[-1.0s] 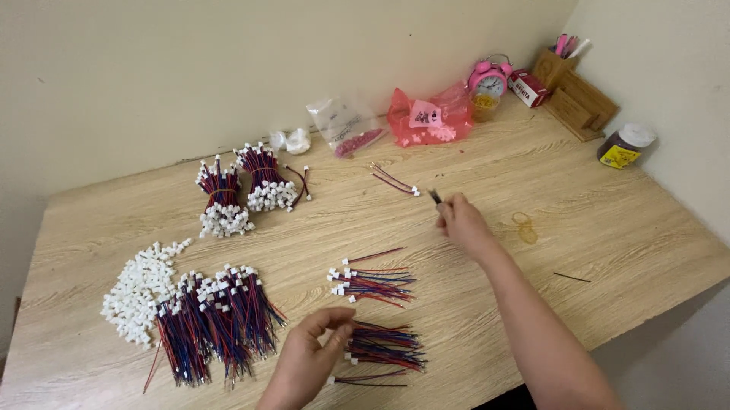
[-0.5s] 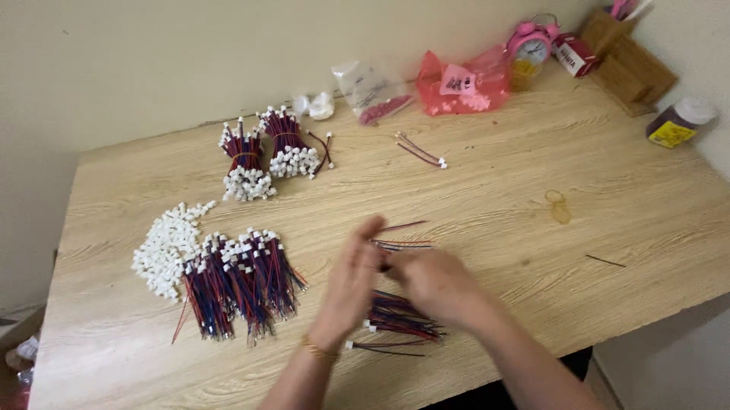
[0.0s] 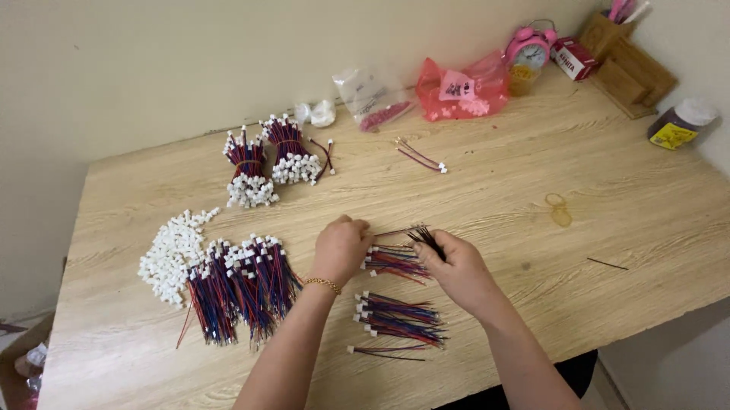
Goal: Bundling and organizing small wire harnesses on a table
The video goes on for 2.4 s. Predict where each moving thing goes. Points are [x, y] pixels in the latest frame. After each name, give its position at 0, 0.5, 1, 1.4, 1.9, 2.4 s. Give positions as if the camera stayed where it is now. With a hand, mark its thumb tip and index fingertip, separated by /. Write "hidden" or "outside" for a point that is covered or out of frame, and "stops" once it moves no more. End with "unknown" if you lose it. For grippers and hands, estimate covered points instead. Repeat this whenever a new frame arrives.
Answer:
bunch of black wires: [428, 240] [428, 240] [417, 248] [404, 254] [403, 254] [396, 257]
red and blue wire harness with white connector: [390, 232] [391, 237] [382, 247] [381, 249] stops
left hand: [373, 238]/[368, 230] [366, 237]/[365, 238] [370, 248]/[372, 237] [369, 256]/[372, 246] stops
right hand: [420, 249]/[416, 248] [414, 248]/[411, 245] [403, 254]/[403, 255] [386, 258]/[388, 260] [389, 257]/[397, 261] [382, 257]/[387, 263]

